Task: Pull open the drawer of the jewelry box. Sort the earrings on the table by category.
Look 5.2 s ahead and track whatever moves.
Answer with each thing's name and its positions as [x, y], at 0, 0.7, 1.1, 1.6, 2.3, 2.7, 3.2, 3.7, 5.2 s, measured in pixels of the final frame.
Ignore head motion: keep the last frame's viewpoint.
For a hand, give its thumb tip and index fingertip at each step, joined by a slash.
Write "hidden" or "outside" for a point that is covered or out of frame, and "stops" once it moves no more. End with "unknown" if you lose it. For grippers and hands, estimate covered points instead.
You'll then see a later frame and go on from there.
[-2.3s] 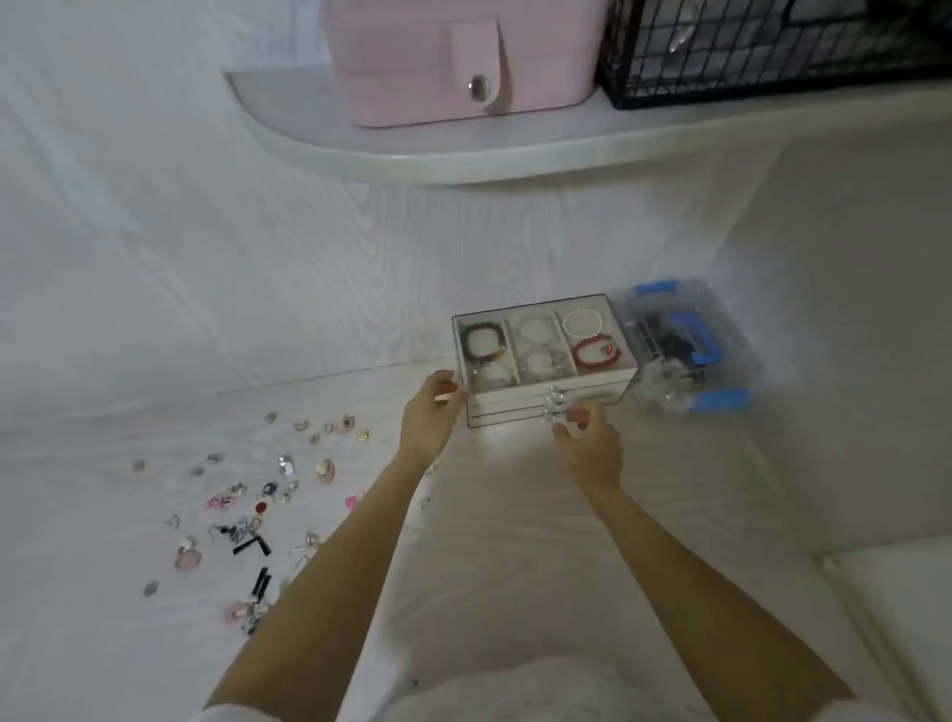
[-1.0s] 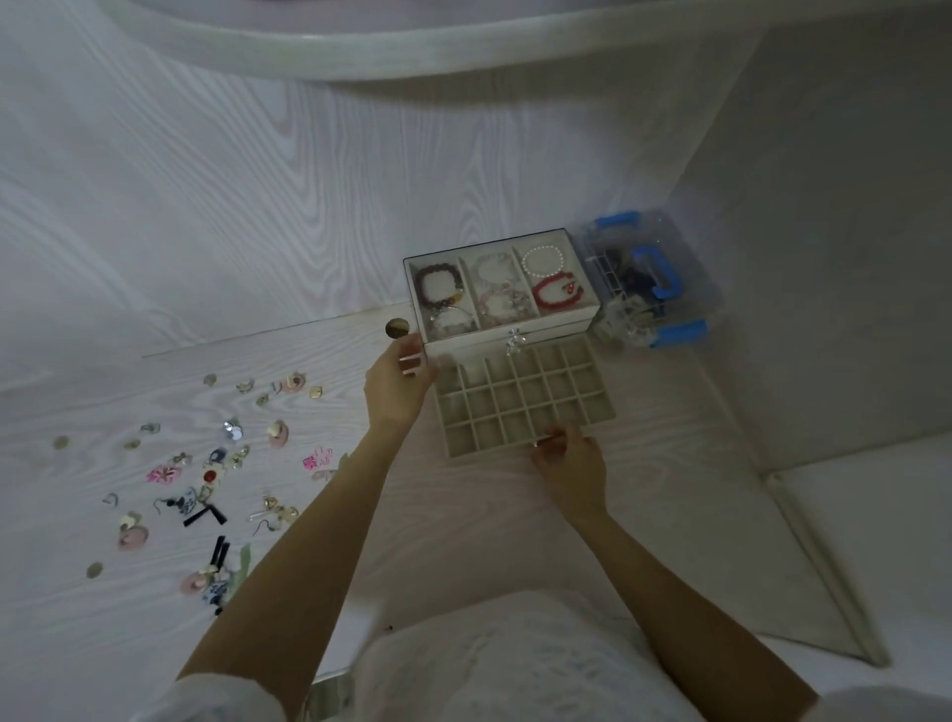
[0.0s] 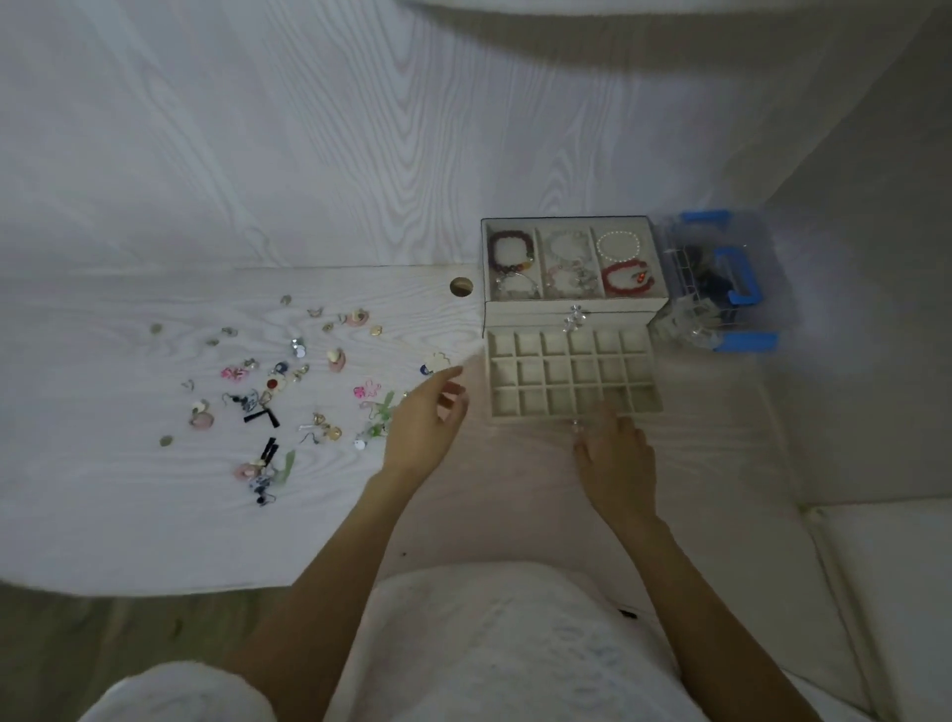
red and blue flower earring: [277, 377] [277, 377] [281, 374] [292, 371] [467, 457] [494, 448] [509, 439] stops
red and blue flower earring: [431, 366] [431, 366] [399, 369] [413, 402] [513, 480] [508, 457] [517, 445] hidden hidden
clear crystal drop earring: hidden hidden hidden hidden [437, 396] [437, 396] [437, 396] [427, 399] [585, 443]
left hand: [463, 392]/[459, 366] [251, 427]/[255, 410] [274, 380]/[275, 363] [295, 375]/[292, 362] [468, 477]/[463, 439] [484, 469]/[491, 431] [448, 446]/[451, 413] [359, 401]/[370, 388] [562, 447]/[567, 428]
right hand: [583, 435]/[600, 408] [425, 360]/[421, 340] [392, 366]/[392, 365] [399, 402]/[392, 392] [501, 488]/[519, 446] [501, 456]/[495, 436] [510, 439]/[501, 421] [438, 392]/[432, 395] [583, 444]/[588, 433]

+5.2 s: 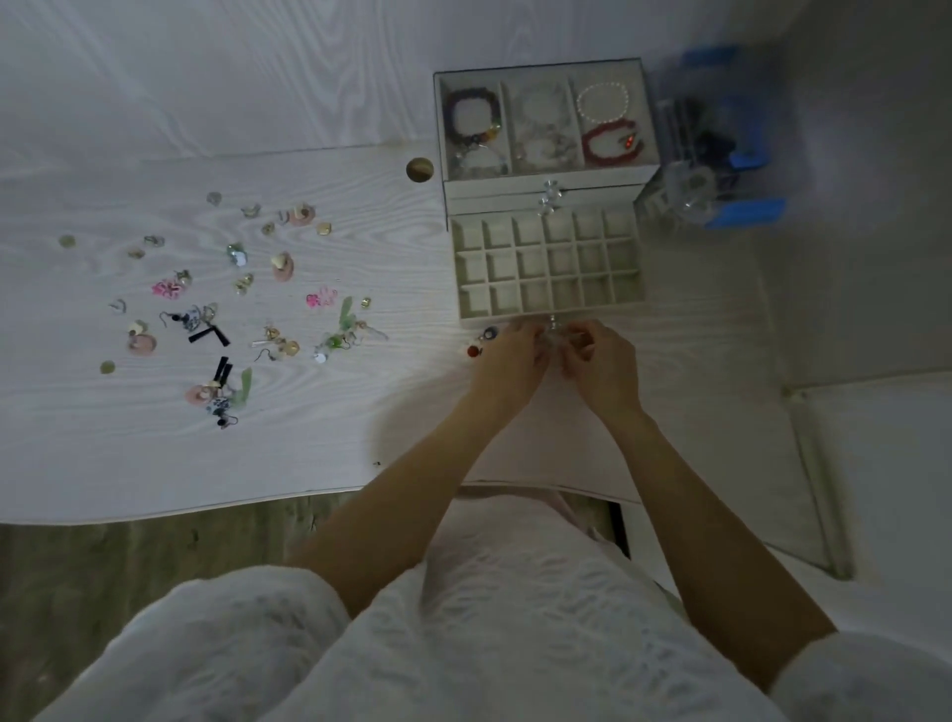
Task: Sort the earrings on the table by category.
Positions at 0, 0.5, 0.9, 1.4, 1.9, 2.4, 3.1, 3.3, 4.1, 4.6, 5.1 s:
green leaf earring: [345, 311] [345, 311] [345, 311] [345, 311] [349, 303] [340, 344] [450, 401] [499, 394] stops
green leaf earring: [244, 386] [244, 386] [244, 386] [244, 386] [244, 386] [250, 380] [436, 400] [481, 395] [491, 398] [493, 393] [495, 388]
silver dangling hook earring: [266, 345] [266, 345] [266, 345] [266, 345] [266, 345] [266, 345] [266, 345] [266, 345] [266, 345] [266, 345] [283, 357]
left hand: [538, 346]/[543, 327] [539, 351]/[547, 332] [512, 363]/[525, 340] [323, 368]/[309, 346] [316, 364]/[313, 350] [236, 388]/[236, 398] [420, 401]/[422, 391] [481, 402]/[480, 380] [486, 404]/[485, 383] [287, 396]/[287, 381] [267, 345]/[274, 336]
right hand: [560, 342]/[566, 330] [554, 351]/[557, 330] [557, 347]/[551, 329] [359, 311]/[339, 309] [362, 298]/[359, 294] [336, 351]/[340, 347] [457, 399]/[460, 398] [509, 396]/[508, 386] [503, 400]/[503, 371] [396, 349]/[375, 323] [377, 339]/[369, 331]

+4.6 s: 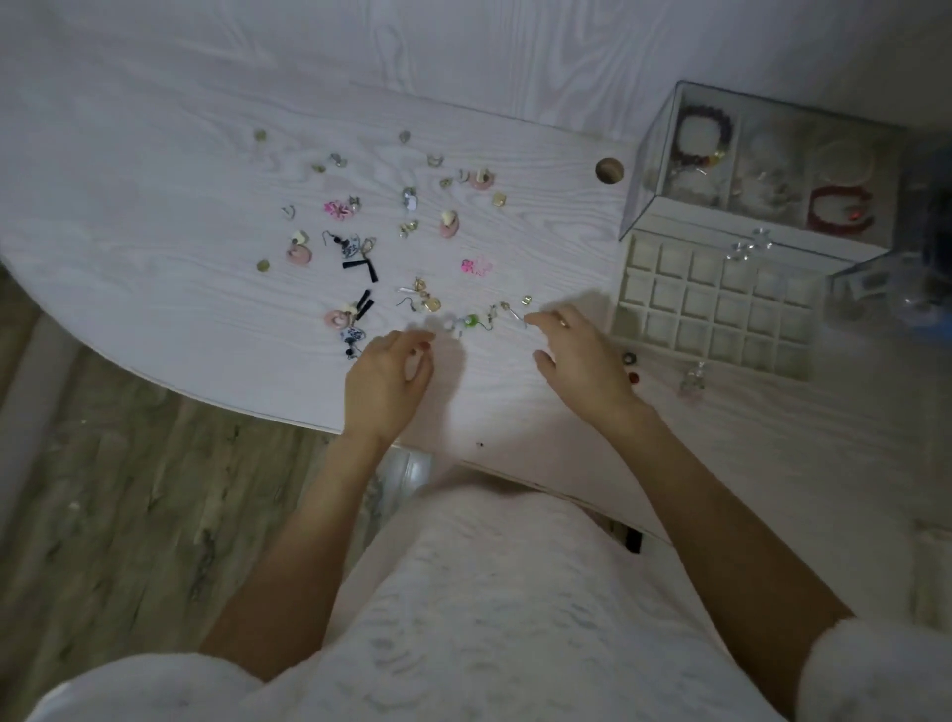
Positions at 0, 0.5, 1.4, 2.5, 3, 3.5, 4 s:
silver dangling hook earring: [507, 313] [507, 328] [573, 363] [693, 433] [697, 433] [701, 452] hidden
silver dangling hook earring: [412, 295] [432, 313] [480, 357] [689, 438] [692, 441] [695, 459] hidden
left hand: [426, 352]/[428, 337] [414, 295]/[420, 288] [466, 327]/[468, 331] [683, 456]/[684, 411] [674, 467]/[685, 420] [661, 449]/[666, 425] [362, 304]/[351, 278]
right hand: [543, 343]/[529, 310] [520, 325]/[514, 314] [580, 364]/[572, 363] [703, 452]/[701, 413] [704, 456]/[700, 421] [709, 451]/[691, 419] [510, 303]/[484, 277]

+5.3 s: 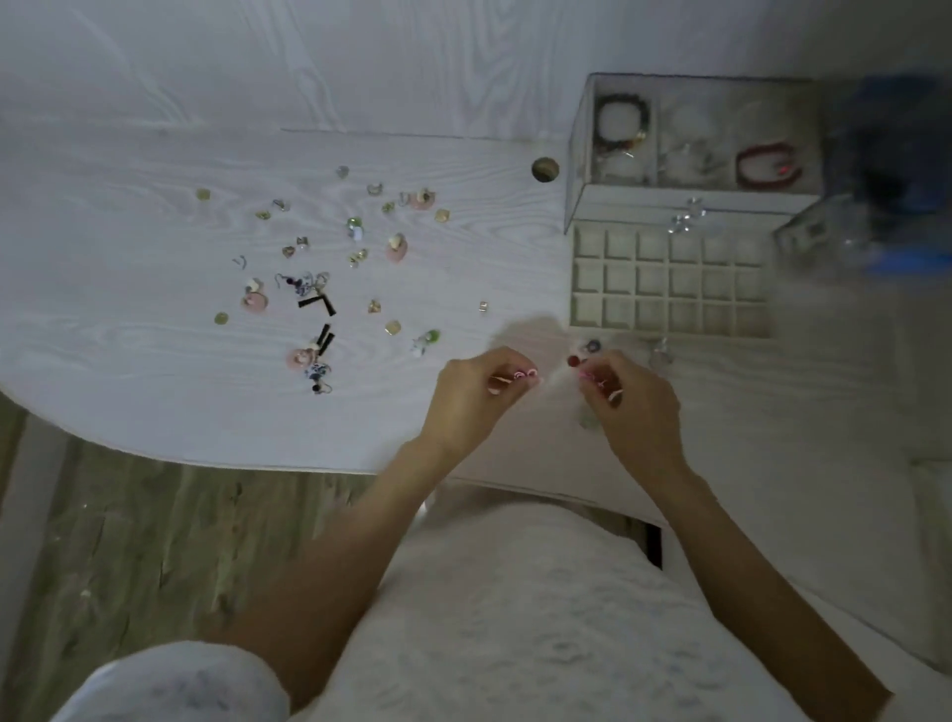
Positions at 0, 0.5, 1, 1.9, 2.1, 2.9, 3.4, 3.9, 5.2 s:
bright pink earring: [591, 378] [761, 368] [751, 368] [726, 363] stops
bright pink earring: [519, 375] [722, 368] [710, 366] [718, 366] stops
pink ring earring with cream top: [396, 247] [396, 247] [396, 247] [396, 247] [396, 247] [396, 277] [447, 328] [700, 435] [747, 411]
pink ring earring with cream top: [300, 357] [300, 357] [300, 357] [300, 357] [300, 357] [304, 345] [367, 342] [635, 432] [723, 411]
left hand: [532, 379]/[531, 376] [722, 371]/[725, 367] [704, 372]/[707, 353] [579, 389]/[586, 377] [419, 377]/[419, 358] [306, 347]/[300, 343] [361, 339]/[358, 331] [635, 426]/[636, 420] [716, 417]/[712, 396]
right hand: [582, 377]/[582, 375] [761, 368]/[759, 366] [762, 389]/[754, 358] [652, 375]/[637, 366] [531, 341]/[514, 335] [395, 275]/[390, 270] [444, 335]/[437, 326] [690, 436]/[690, 426] [763, 419]/[762, 390]

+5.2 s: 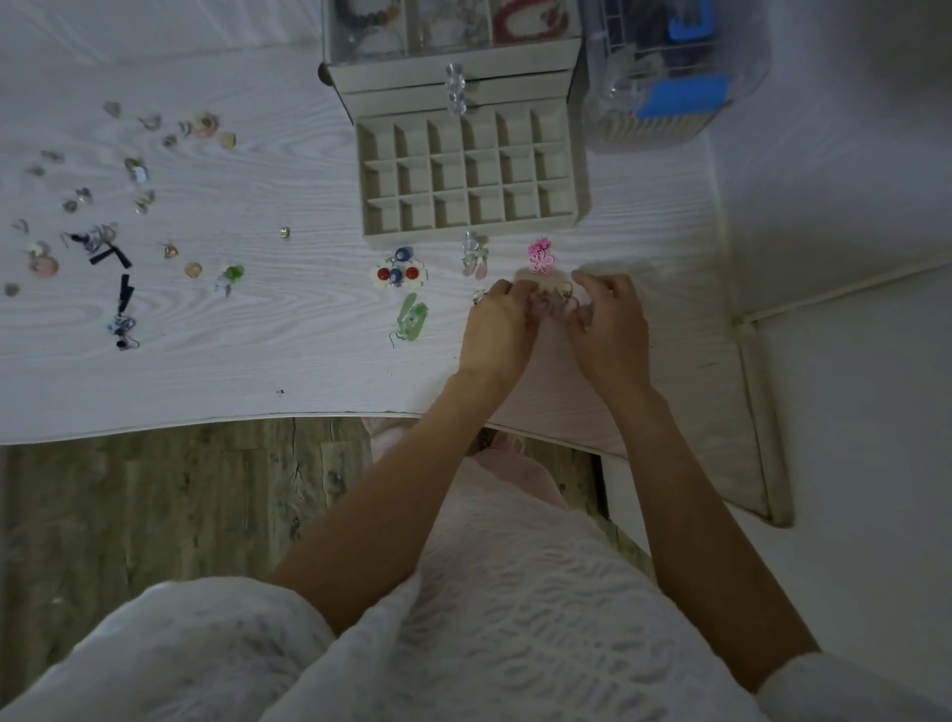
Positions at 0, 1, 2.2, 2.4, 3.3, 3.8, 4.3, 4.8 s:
pale pink round earring: [42, 262] [42, 262] [80, 266] [81, 268] [93, 276] [385, 372] [406, 389] [405, 374]
pale pink round earring: [204, 125] [204, 125] [176, 206] [186, 212] [191, 259] [443, 366] [454, 372] [420, 375]
left hand: [529, 307]/[529, 287] [245, 315]/[257, 304] [91, 272]/[80, 266] [94, 273]/[76, 269] [109, 269]/[98, 257] [396, 379]/[389, 364] [395, 398]/[375, 365] [400, 386]/[398, 352]
right hand: [574, 301]/[576, 272] [347, 279]/[333, 264] [162, 208]/[175, 203] [174, 211]/[188, 202] [181, 260]/[180, 250] [434, 368]/[443, 354] [466, 390]/[459, 349] [416, 389]/[408, 351]

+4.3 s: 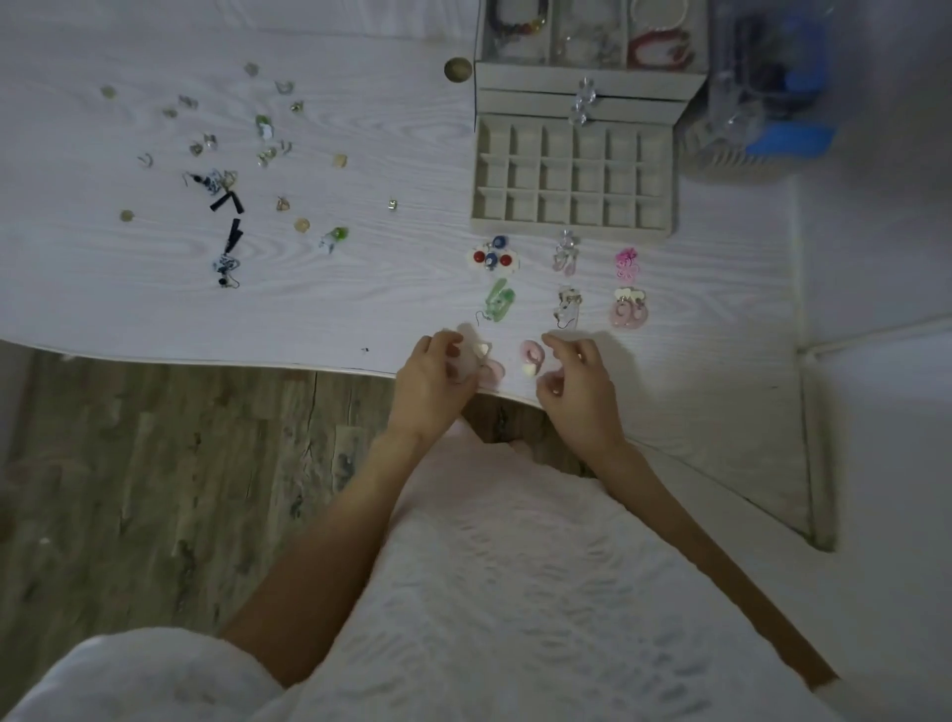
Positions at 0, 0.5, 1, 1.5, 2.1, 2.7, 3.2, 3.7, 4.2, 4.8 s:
pale pink round earring: [533, 357] [499, 355] [490, 353] [490, 353] hidden hidden hidden hidden hidden hidden
gold square stud earring: [339, 159] [339, 159] [339, 159] [339, 159] [336, 183] [420, 278] [596, 348] [583, 359] [564, 355] hidden
gold square stud earring: [302, 225] [302, 225] [302, 225] [302, 225] [288, 238] [296, 244] [554, 344] [553, 357] [552, 355] hidden
left hand: [476, 372]/[459, 340] [481, 362]/[482, 331] [433, 344]/[437, 323] [289, 236]/[288, 213] [286, 238]/[290, 233] [297, 248]/[293, 235] [546, 348]/[553, 338] [542, 352]/[556, 340] [544, 355]/[554, 337] [243, 281]/[241, 261]
right hand: [545, 375]/[543, 336] [497, 367]/[494, 331] [485, 326]/[479, 309] [350, 191]/[342, 178] [338, 192]/[343, 188] [424, 284]/[418, 280] [601, 355]/[596, 349] [593, 380]/[583, 355] [574, 367]/[568, 346] [367, 273]/[354, 268]

